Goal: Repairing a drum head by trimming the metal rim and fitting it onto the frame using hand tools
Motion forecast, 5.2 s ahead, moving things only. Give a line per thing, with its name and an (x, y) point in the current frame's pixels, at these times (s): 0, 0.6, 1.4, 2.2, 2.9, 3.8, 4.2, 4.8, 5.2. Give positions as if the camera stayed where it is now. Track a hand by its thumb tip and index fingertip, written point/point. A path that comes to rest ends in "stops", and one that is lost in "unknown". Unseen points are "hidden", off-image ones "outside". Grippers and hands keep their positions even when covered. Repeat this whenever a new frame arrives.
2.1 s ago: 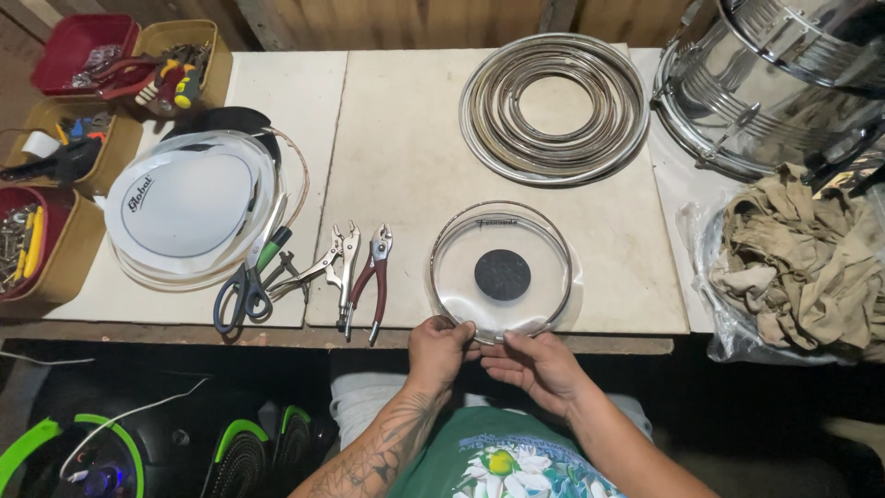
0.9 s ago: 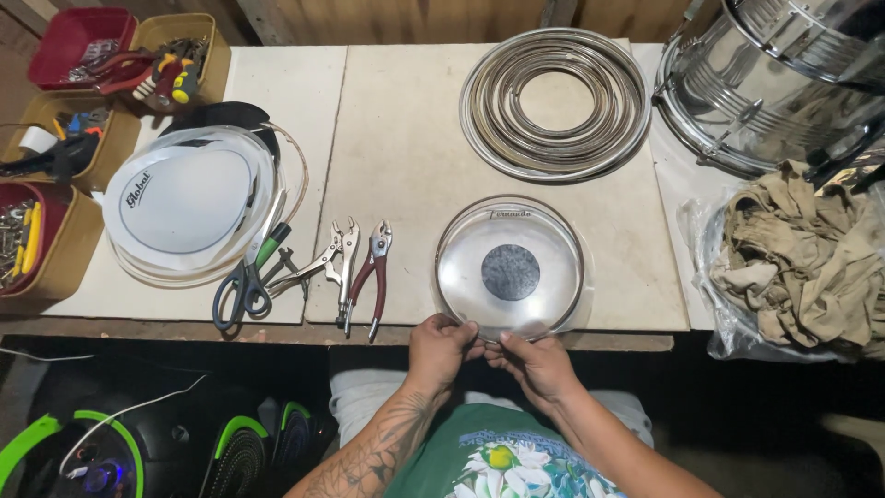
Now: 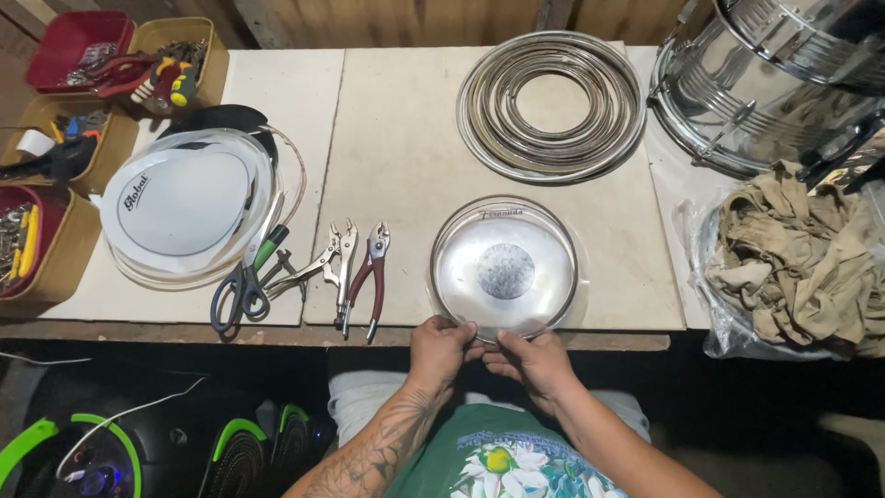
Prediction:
red-handled slip-joint pliers: (371, 274) (371, 274) (371, 274) (362, 264) (376, 323) (454, 363) stops
left hand: (473, 324)/(466, 327) (477, 327)/(469, 331) (373, 306)/(357, 292) (353, 292)/(343, 286) (385, 389)/(399, 352) (438, 407)/(459, 382) (450, 399)/(457, 384) (443, 395)/(444, 388) (453, 397)/(457, 384)
right hand: (498, 333)/(489, 335) (500, 335)/(495, 339) (502, 335)/(500, 340) (505, 326)/(502, 332) (505, 317)/(505, 323) (506, 323)/(504, 329) (503, 324)/(498, 333) (502, 322)/(497, 329) (496, 324)/(495, 329)

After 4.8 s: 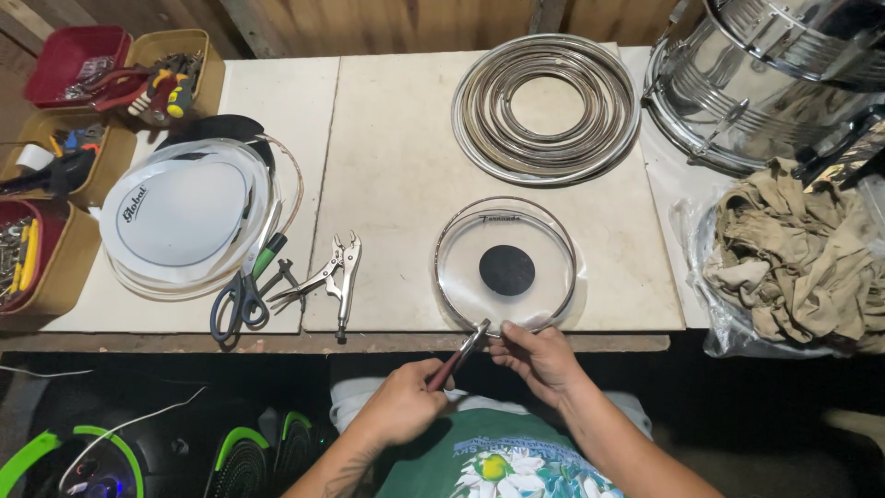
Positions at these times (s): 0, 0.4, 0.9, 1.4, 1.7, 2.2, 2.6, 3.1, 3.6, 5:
clear drum head with black dot and metal rim: (506, 268) (506, 270) (508, 268) (530, 261) (522, 263) (514, 264) (507, 271) stops
red-handled slip-joint pliers: (455, 360) (458, 362) (459, 361) (438, 363) (380, 295) (380, 282) stops
left hand: (444, 400)/(445, 394) (454, 402)/(458, 389) (444, 418)/(469, 380) (425, 408)/(450, 370) (390, 331)/(370, 312) (481, 328)/(472, 309) (472, 326)/(464, 319) (476, 323)/(467, 319) (475, 321)/(466, 318) (478, 323)/(469, 327)
right hand: (502, 326)/(497, 333) (496, 328)/(495, 332) (499, 325)/(497, 330) (517, 317)/(516, 322) (509, 318)/(510, 323) (503, 319)/(505, 325) (493, 325)/(493, 333) stops

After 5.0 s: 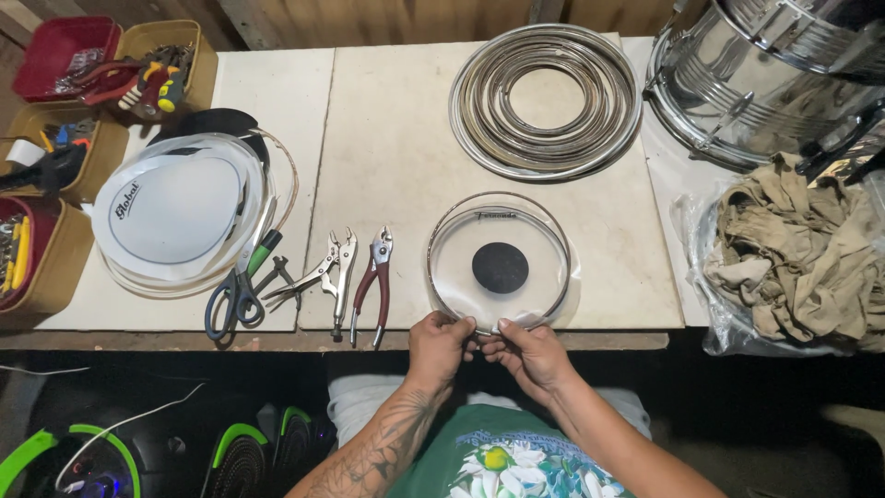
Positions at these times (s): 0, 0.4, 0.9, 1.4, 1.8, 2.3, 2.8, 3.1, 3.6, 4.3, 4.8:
left hand: (473, 321)/(465, 324) (474, 322)/(465, 324) (477, 329)/(468, 332) (460, 332)/(448, 310) (465, 319)/(455, 303) (465, 315)/(455, 313) (467, 314)/(457, 315) (468, 316)/(458, 315) (458, 326)/(445, 313) (469, 329)/(458, 313) (474, 336)/(463, 322)

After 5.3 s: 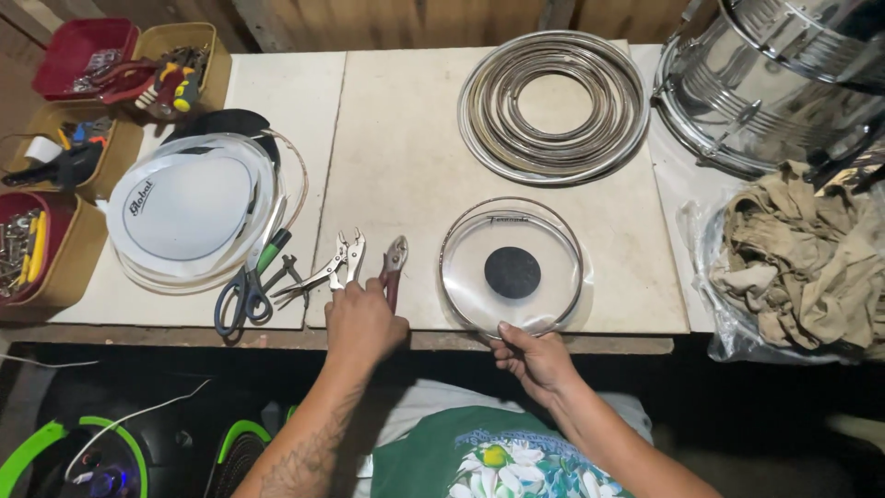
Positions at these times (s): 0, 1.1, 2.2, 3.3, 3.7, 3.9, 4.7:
clear drum head with black dot and metal rim: (512, 271) (511, 274) (513, 272) (537, 235) (543, 235) (545, 235) (511, 251)
red-handled slip-joint pliers: (389, 281) (457, 373) (461, 365) (475, 357) (472, 357) (475, 359) (460, 363)
left hand: (398, 319)/(375, 297) (449, 408)/(445, 414) (449, 399)/(449, 400) (461, 400)/(451, 399) (457, 404)/(448, 404) (460, 406)/(450, 407) (452, 397)/(445, 407)
right hand: (499, 329)/(500, 337) (498, 328)/(496, 337) (496, 329)/(494, 340) (520, 326)/(504, 334) (520, 321)/(513, 325) (517, 315)/(515, 329) (495, 318)/(495, 341)

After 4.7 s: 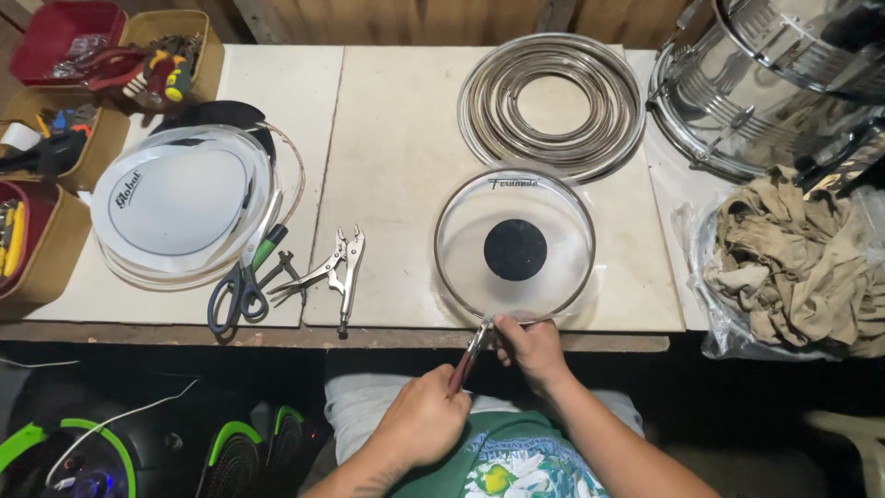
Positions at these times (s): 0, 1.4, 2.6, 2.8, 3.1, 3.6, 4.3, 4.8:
red-handled slip-joint pliers: (467, 360) (390, 264) stops
silver locking pliers: (333, 271) (336, 265) (469, 361) (473, 359) stops
left hand: (460, 394)/(452, 405) (386, 319)/(345, 264) (459, 423)/(470, 370) (462, 421)/(473, 363) (466, 419)/(477, 374) (460, 417)/(470, 359) (460, 415)/(474, 363) (464, 412)/(479, 366)
right hand: (498, 316)/(498, 338) (499, 319)/(501, 334) (505, 312)/(516, 328) (505, 311)/(515, 328) (504, 313)/(506, 330) (505, 311)/(513, 329) stops

